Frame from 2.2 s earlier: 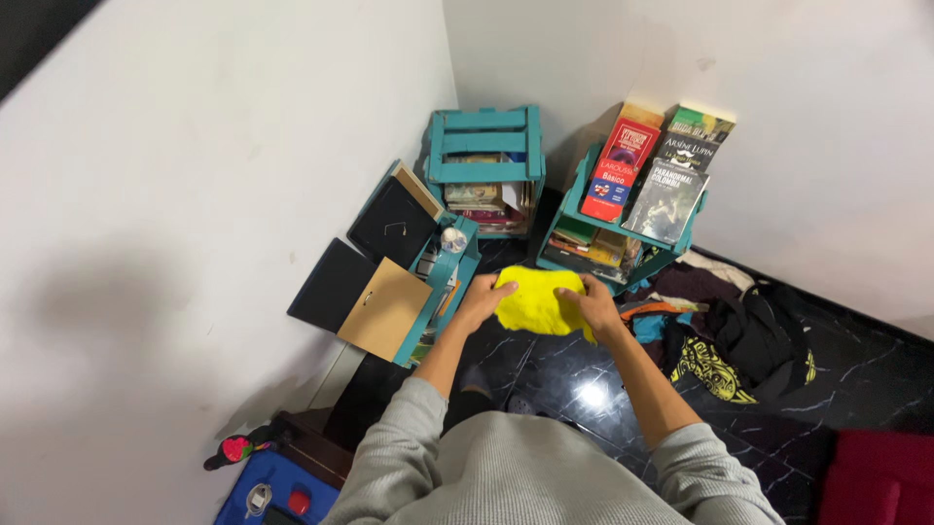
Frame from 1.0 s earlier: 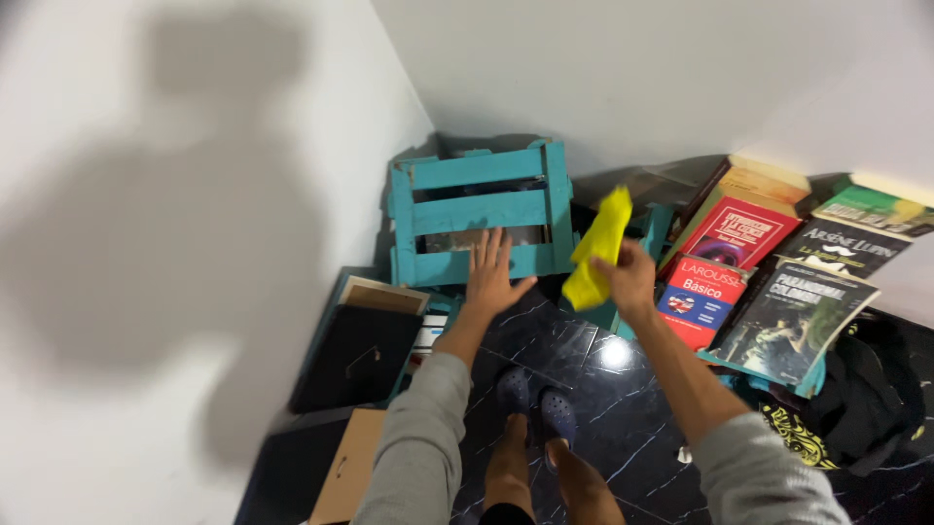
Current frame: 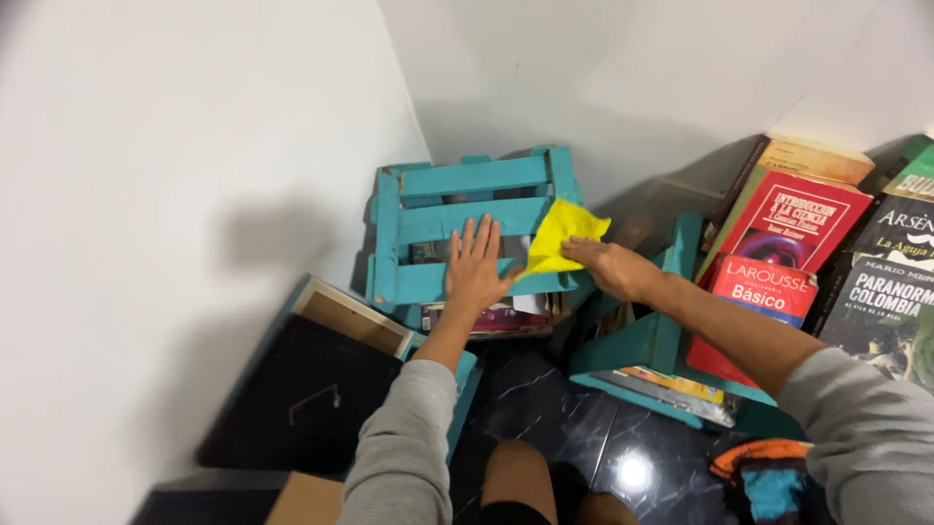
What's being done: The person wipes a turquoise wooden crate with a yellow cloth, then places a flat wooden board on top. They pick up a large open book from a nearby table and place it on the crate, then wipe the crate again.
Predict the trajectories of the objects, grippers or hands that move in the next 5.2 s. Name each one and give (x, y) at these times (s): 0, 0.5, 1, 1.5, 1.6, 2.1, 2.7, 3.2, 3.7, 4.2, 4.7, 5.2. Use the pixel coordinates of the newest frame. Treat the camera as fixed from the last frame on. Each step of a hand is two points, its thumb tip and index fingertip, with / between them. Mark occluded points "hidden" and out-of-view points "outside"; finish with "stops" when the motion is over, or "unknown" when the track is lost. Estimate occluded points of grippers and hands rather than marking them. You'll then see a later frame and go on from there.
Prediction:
yellow cloth: (562, 238) (600, 126) (545, 170) (552, 253) (551, 279) (544, 156) (543, 222) (556, 296) (577, 292) (566, 274) (570, 150) (554, 205)
left hand: (523, 270)/(496, 223) (521, 258)/(505, 225) (519, 254)/(502, 219) (502, 255)/(490, 222) (502, 264)/(490, 231) (502, 262)/(487, 231) (500, 267)/(486, 235) (500, 263)/(486, 233) (565, 287)/(565, 268) (545, 265)/(538, 241) (517, 269)/(493, 230) (513, 266)/(492, 233)
right hand: (586, 261)/(558, 248) (621, 130)/(610, 108) (575, 183)/(555, 163) (578, 265)/(554, 252) (584, 280)/(568, 279) (576, 172)/(562, 145) (570, 246)/(552, 231) (589, 293)/(567, 287) (605, 272)/(583, 254) (577, 273)/(578, 253) (587, 178)/(593, 168) (563, 235)/(545, 220)

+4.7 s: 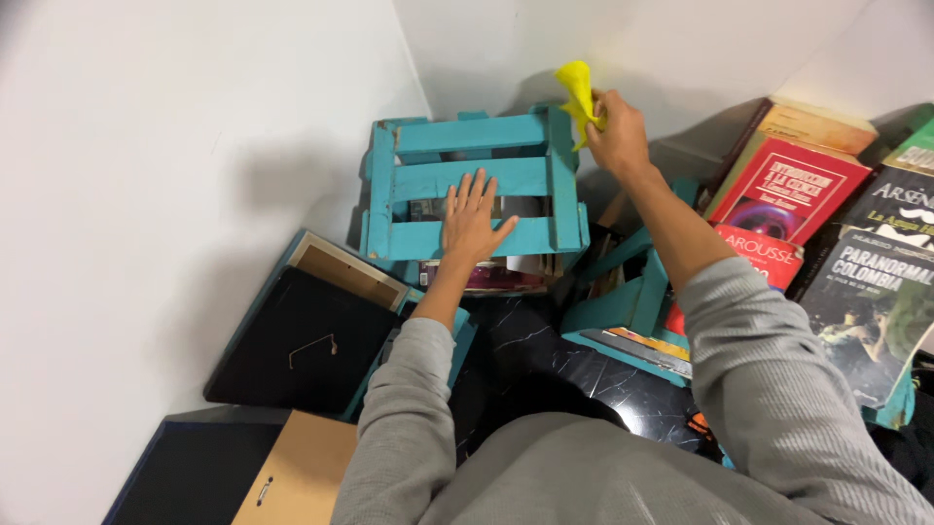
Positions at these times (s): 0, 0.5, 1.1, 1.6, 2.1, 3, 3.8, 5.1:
yellow cloth: (578, 95) (559, 155) (578, 147) (559, 154) (565, 237) (560, 182) (545, 113) (552, 235)
left hand: (516, 218)/(494, 177) (512, 215)/(493, 180) (511, 214)/(492, 179) (508, 216)/(490, 180) (510, 213)/(491, 179) (510, 208)/(492, 178) (505, 205)/(489, 179) (530, 213)/(523, 186)
right hand: (593, 125)/(600, 114) (565, 186)/(548, 169) (601, 154)/(570, 131) (572, 183)/(551, 166) (594, 241)/(562, 241) (581, 218)/(563, 196) (567, 127)/(548, 103) (567, 218)/(560, 205)

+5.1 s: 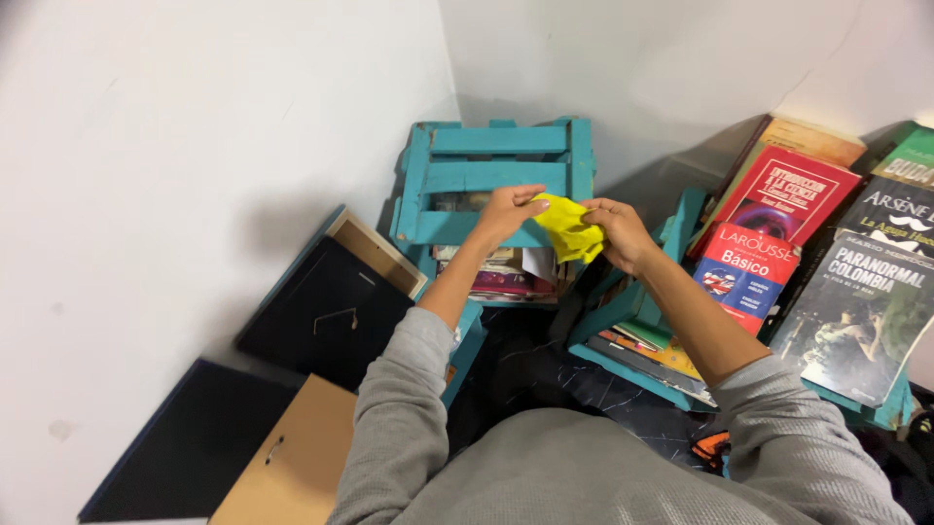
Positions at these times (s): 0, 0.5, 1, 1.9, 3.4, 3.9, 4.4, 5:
yellow cloth: (568, 229) (521, 244) (441, 204) (485, 212) (542, 220) (487, 223) (529, 197) (480, 168)
left hand: (548, 205)/(543, 184) (492, 208)/(489, 193) (415, 212)/(417, 188) (417, 201)/(422, 195) (429, 206)/(431, 187) (425, 204)/(430, 186) (442, 208)/(439, 183) (441, 212)/(431, 184)
right hand: (582, 214)/(576, 204) (527, 244)/(531, 230) (438, 202)/(441, 188) (495, 233)/(474, 218) (545, 251)/(522, 228) (493, 260)/(467, 235) (551, 207)/(530, 187) (476, 203)/(461, 184)

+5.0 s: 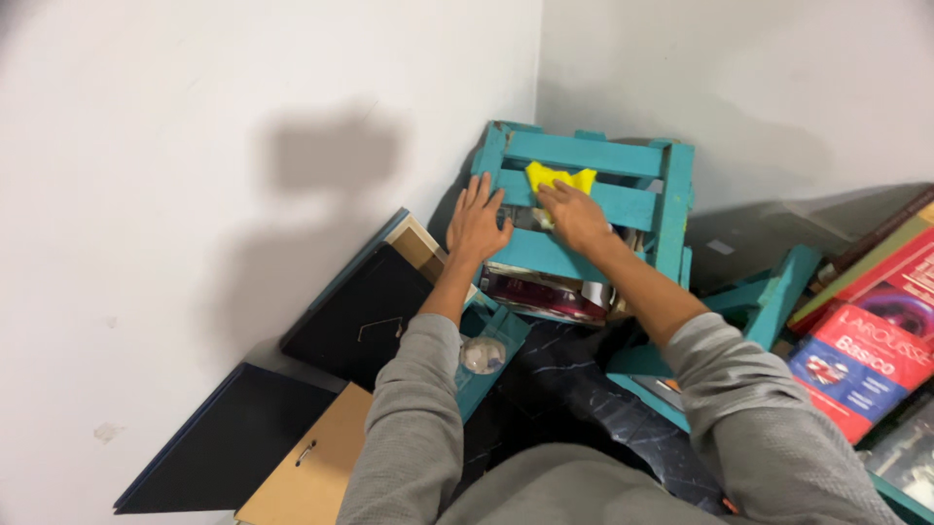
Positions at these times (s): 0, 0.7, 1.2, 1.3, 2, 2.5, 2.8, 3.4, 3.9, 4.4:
yellow cloth: (559, 179) (541, 181) (612, 186) (601, 179) (548, 176) (612, 187) (623, 193) (607, 238) (601, 230) (610, 203)
left hand: (509, 222)/(502, 190) (508, 223)/(501, 190) (507, 223)/(498, 189) (507, 222)/(498, 189) (501, 221)/(493, 187) (499, 223)/(494, 187) (500, 220)/(494, 187) (551, 216)/(550, 194) (595, 214)/(584, 202) (550, 202)/(547, 202)
right hand: (548, 217)/(534, 194) (538, 207)/(514, 179) (626, 223)/(603, 195) (627, 202)/(601, 179) (553, 220)/(538, 190) (624, 230)/(602, 204) (631, 217)/(621, 191) (628, 225)/(630, 216) (616, 218)/(625, 214) (615, 202)/(628, 189)

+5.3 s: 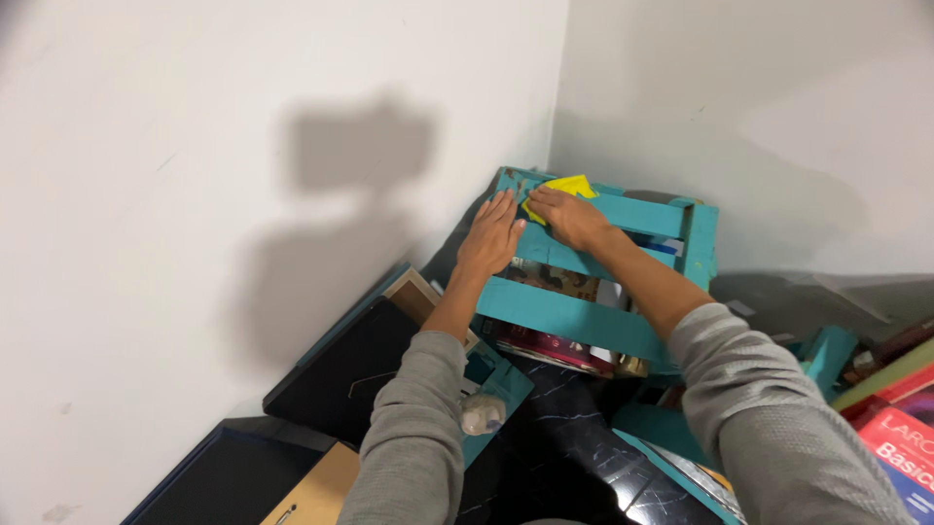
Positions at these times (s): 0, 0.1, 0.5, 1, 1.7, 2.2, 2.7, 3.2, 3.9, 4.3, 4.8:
yellow cloth: (560, 193) (562, 195) (634, 207) (569, 188) (586, 201) (594, 198) (590, 201) (559, 192) (558, 195) (572, 196) (642, 249)
left hand: (526, 222)/(516, 201) (523, 223)/(513, 201) (527, 219)/(516, 198) (516, 213)/(509, 195) (523, 212)/(510, 194) (519, 214)/(508, 196) (518, 216)/(508, 197) (508, 213)/(505, 195) stops
right hand: (552, 217)/(527, 203) (563, 221)/(535, 208) (646, 233)/(626, 234) (546, 211)/(523, 198) (601, 207)/(584, 201) (592, 223)/(577, 216) (610, 214)/(587, 196) (559, 214)/(535, 200) (567, 206)/(542, 187) (569, 218)/(548, 209) (662, 260)/(629, 250)

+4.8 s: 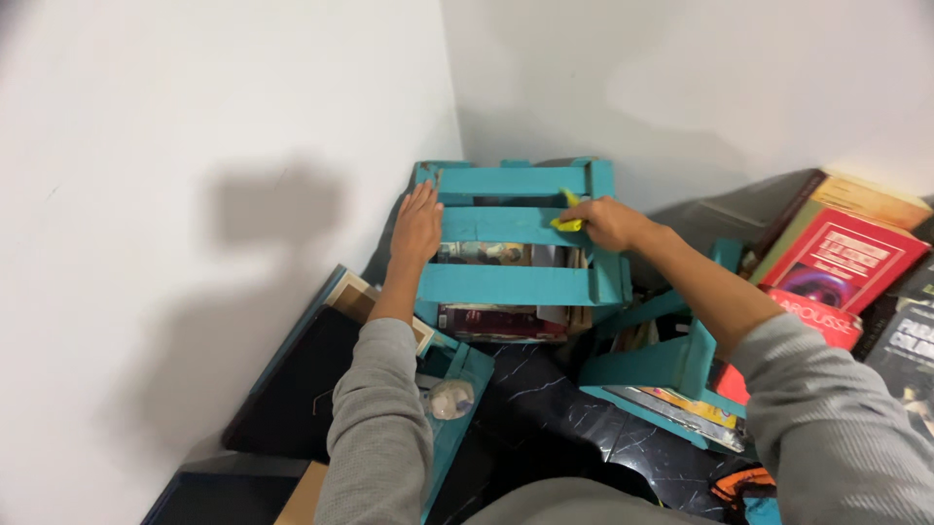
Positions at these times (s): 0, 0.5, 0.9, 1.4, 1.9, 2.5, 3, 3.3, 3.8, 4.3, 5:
yellow cloth: (569, 214) (622, 266) (617, 265) (608, 267) (606, 266) (616, 290) (614, 306) (618, 309) (621, 286) (619, 249) (598, 191)
left hand: (441, 204)/(435, 190) (438, 205)/(429, 193) (603, 274)/(595, 254) (587, 265)/(583, 257) (597, 246)/(597, 242) (596, 264)/(595, 265) (626, 281)/(623, 281) (604, 307)/(594, 277) (613, 277)/(613, 273) (622, 288)/(618, 274) (558, 261)/(532, 224)
right hand: (588, 220)/(558, 218) (624, 261)/(627, 248) (625, 260)/(622, 242) (611, 267)/(616, 243) (634, 274)/(648, 252) (642, 269)/(665, 239) (623, 296)/(639, 242) (623, 290)/(623, 278) (634, 255)/(626, 255) (625, 243)/(633, 240) (582, 221)/(580, 197)

